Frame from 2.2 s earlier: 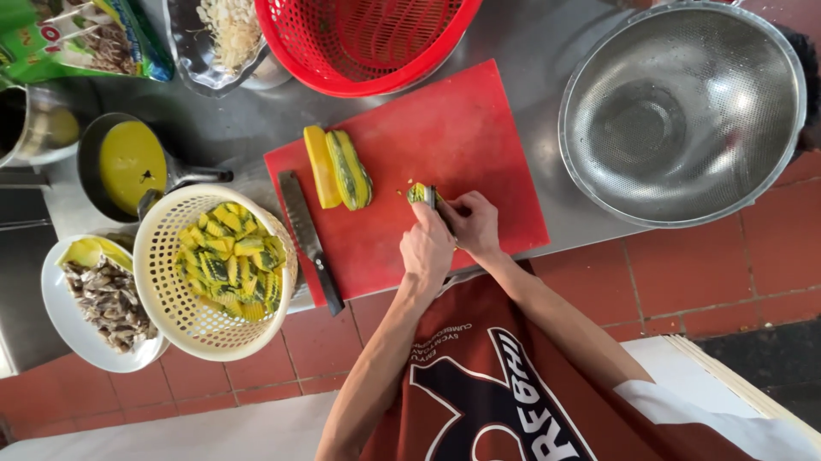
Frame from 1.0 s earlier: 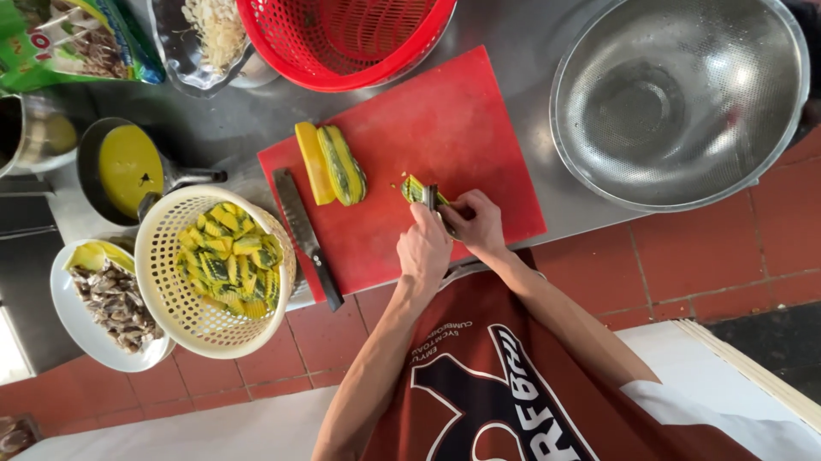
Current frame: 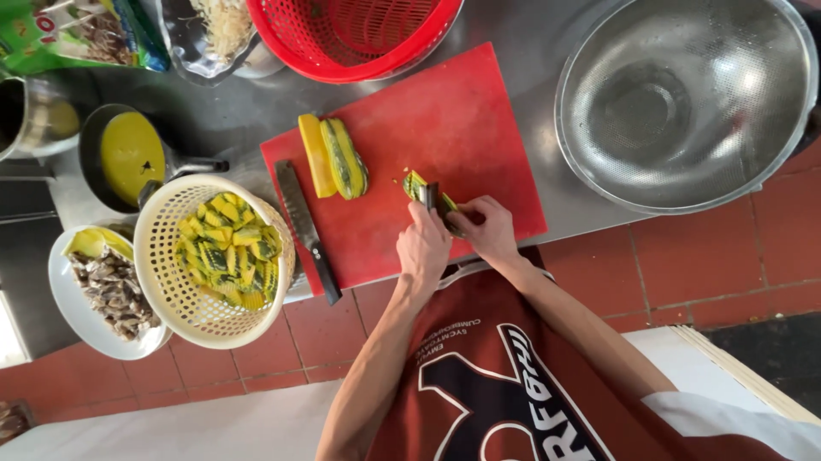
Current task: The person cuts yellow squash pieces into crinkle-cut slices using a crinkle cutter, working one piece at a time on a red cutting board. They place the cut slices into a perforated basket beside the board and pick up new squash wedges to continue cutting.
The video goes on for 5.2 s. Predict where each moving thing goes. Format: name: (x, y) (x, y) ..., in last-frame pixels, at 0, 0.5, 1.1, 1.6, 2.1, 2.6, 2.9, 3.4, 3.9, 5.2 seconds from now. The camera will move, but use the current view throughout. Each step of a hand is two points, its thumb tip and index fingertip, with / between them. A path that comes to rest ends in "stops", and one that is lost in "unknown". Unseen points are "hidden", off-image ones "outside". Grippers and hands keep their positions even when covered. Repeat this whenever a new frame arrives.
metal crinkle cutter: (428, 199) (436, 198) (440, 200) (445, 202) (447, 206) (438, 209) (450, 211) stops
left hand: (438, 210)/(424, 213) (443, 210)/(429, 212) (448, 219)/(434, 216) (453, 220)/(439, 223) (453, 222)/(440, 226) (447, 224)/(434, 229) (458, 225)/(444, 229) (456, 227)/(442, 232) (461, 225)/(446, 225) (464, 222)/(450, 231)
right hand: (451, 213)/(459, 206) (451, 211)/(459, 207) (455, 212)/(463, 210) (457, 216)/(464, 213) (459, 218)/(468, 219) (461, 221)/(467, 219) (462, 221)/(467, 220) (462, 221)/(473, 224) (466, 223)/(472, 221) (472, 223)/(473, 219)

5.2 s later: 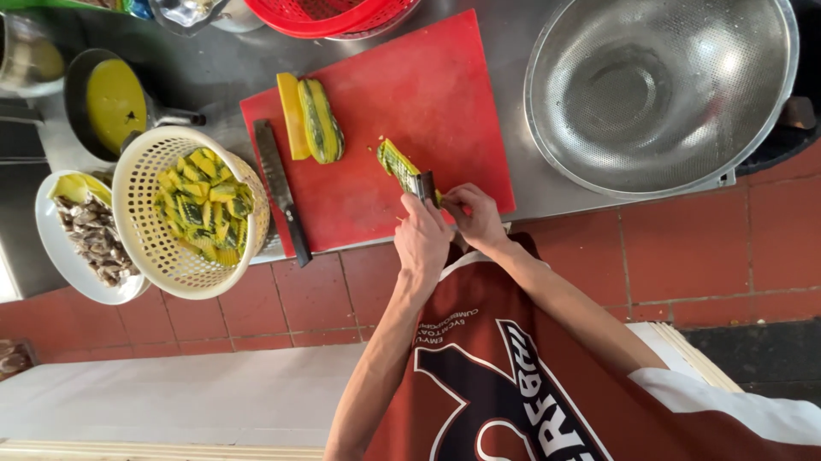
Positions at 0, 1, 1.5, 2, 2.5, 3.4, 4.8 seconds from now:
metal crinkle cutter: (423, 188) (326, 207) (304, 239) (285, 255) (292, 254) (308, 241) (345, 161)
green-skinned yellow squash wedge: (407, 172) (403, 175) (422, 179) (150, 221) hidden hidden hidden
green-skinned yellow squash wedge: (321, 120) (321, 120) (321, 120) (321, 120) (321, 120) (359, 174) (368, 169)
small bunch of crinkle-cut squash slices: hidden hidden (438, 157) (438, 157) (399, 150) hidden hidden
left hand: (434, 200)/(420, 208) (319, 203)/(313, 215) (294, 237)/(294, 241) (278, 254)/(278, 258) (286, 249)/(285, 254) (299, 237)/(303, 241) (348, 171)/(339, 178)
right hand: (445, 203)/(446, 199) (394, 215)/(424, 163) (404, 197)/(424, 179) (221, 200)/(233, 170) (318, 174)/(335, 167) (356, 182)/(359, 178) (352, 167)/(366, 166)

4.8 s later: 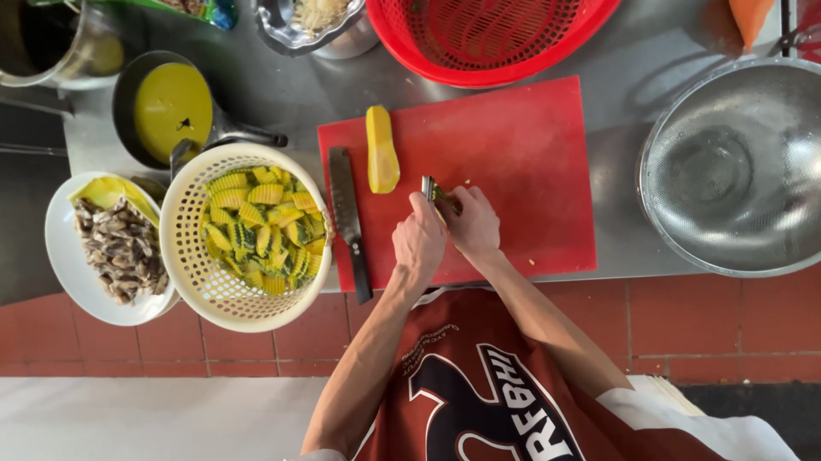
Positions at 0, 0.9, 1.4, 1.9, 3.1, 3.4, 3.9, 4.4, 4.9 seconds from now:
green-skinned yellow squash wedge: (449, 205) (445, 209) (444, 212) (446, 219) (447, 220) (447, 216) (446, 221) (451, 228) (434, 215)
left hand: (434, 205)/(422, 210) (436, 203)/(423, 203) (439, 204)/(425, 209) (440, 208)/(426, 212) (436, 212)/(421, 215) (449, 212)/(435, 215) (445, 217)/(432, 221) (436, 214)/(422, 218) (447, 219)/(434, 222)
right hand: (439, 202)/(450, 202) (440, 198)/(447, 204) (442, 199)/(449, 204) (444, 202)/(454, 210) (450, 207)/(461, 213) (451, 208)/(460, 212) (453, 213)/(460, 214) stops

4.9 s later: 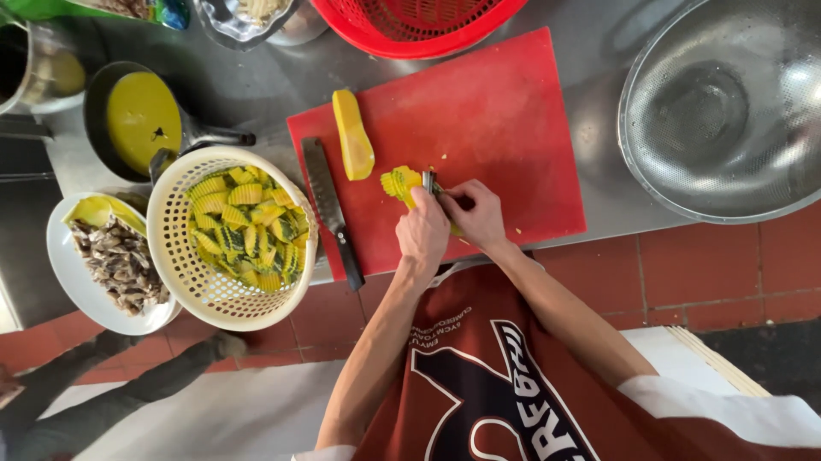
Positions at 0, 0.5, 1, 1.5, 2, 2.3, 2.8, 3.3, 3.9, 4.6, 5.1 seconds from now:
metal crinkle cutter: (430, 186) (428, 193) (427, 199) (430, 191) (436, 195) (425, 194) (442, 193) (432, 197) (437, 197) (441, 205) (432, 202)
left hand: (436, 197)/(423, 201) (436, 205)/(423, 212) (430, 211)/(416, 217) (435, 205)/(422, 209) (441, 210)/(429, 214) (432, 203)/(418, 208) (446, 208)/(434, 211) (440, 213)/(426, 218) (442, 210)/(429, 215) (448, 219)/(436, 225) (441, 214)/(428, 220)
right hand: (443, 195)/(450, 193) (442, 202)/(452, 200) (446, 205)/(455, 204) (448, 205)/(455, 199) (448, 204)/(454, 201) (450, 205)/(457, 198) (453, 205)/(457, 201) (451, 208)/(458, 204) stops

